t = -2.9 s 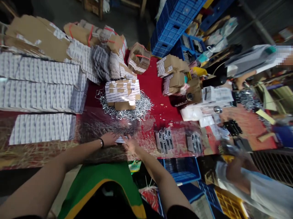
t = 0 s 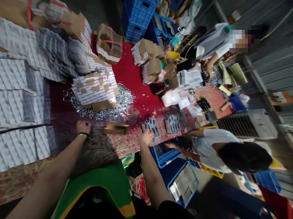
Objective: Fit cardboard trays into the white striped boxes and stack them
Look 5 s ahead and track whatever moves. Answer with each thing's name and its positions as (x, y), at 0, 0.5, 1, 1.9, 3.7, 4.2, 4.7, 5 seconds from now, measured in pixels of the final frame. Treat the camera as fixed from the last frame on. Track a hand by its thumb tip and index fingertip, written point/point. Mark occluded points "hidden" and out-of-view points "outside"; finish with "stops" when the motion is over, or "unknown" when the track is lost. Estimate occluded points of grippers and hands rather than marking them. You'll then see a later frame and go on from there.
white striped box: (116, 129) (112, 134) (106, 140) (107, 142) (54, 141) hidden hidden hidden
plastic-wrapped hardware tray: (145, 128) (127, 140) (104, 141) hidden hidden hidden hidden hidden
white striped box: hidden hidden hidden hidden (92, 165) (98, 164) (129, 132) (130, 132)
left hand: (90, 124)/(89, 125) (105, 140)/(105, 135) (98, 143)/(95, 132) (103, 150)/(107, 140) (81, 167)/(83, 157) (95, 163)/(95, 162) (115, 123)/(114, 123) (122, 132)/(121, 130)
right hand: (139, 131)/(140, 129) (123, 141)/(123, 142) (113, 137)/(115, 135) (111, 148)/(110, 136) unknown

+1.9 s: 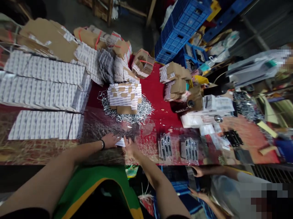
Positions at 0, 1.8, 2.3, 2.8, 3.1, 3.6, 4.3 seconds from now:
white striped box: (120, 142) (85, 126) hidden hidden hidden hidden hidden
white striped box: hidden (104, 156) (110, 158) (145, 140) (147, 140) (130, 139) (126, 146)
plastic-wrapped hardware tray: (161, 148) (161, 148) (161, 148) (161, 148) (158, 144) (127, 144) (125, 144)
left hand: (116, 148)/(121, 141) (98, 155)/(99, 147) (108, 156)/(107, 156) (132, 127)/(131, 127) (137, 137)/(136, 135) (120, 146)/(122, 140) (119, 146)/(121, 136)

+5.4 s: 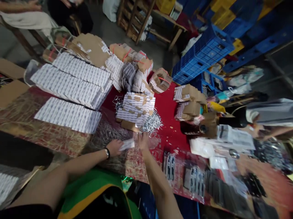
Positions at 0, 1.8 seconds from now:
white striped box: (127, 144) (100, 125)
right hand: (139, 133)/(141, 131) (118, 163)/(118, 158)

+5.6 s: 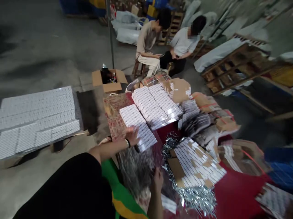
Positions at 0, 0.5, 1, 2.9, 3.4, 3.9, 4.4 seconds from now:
row of white striped boxes: (138, 127) (133, 118) (112, 124) outside outside (6, 133) (6, 131)
left hand: (139, 138)/(136, 129) (126, 111)/(124, 109) (106, 115)/(106, 112) outside outside outside outside/(1, 138)
right hand: (160, 172)/(155, 170) (142, 135)/(144, 138) (114, 149)/(116, 153) unknown

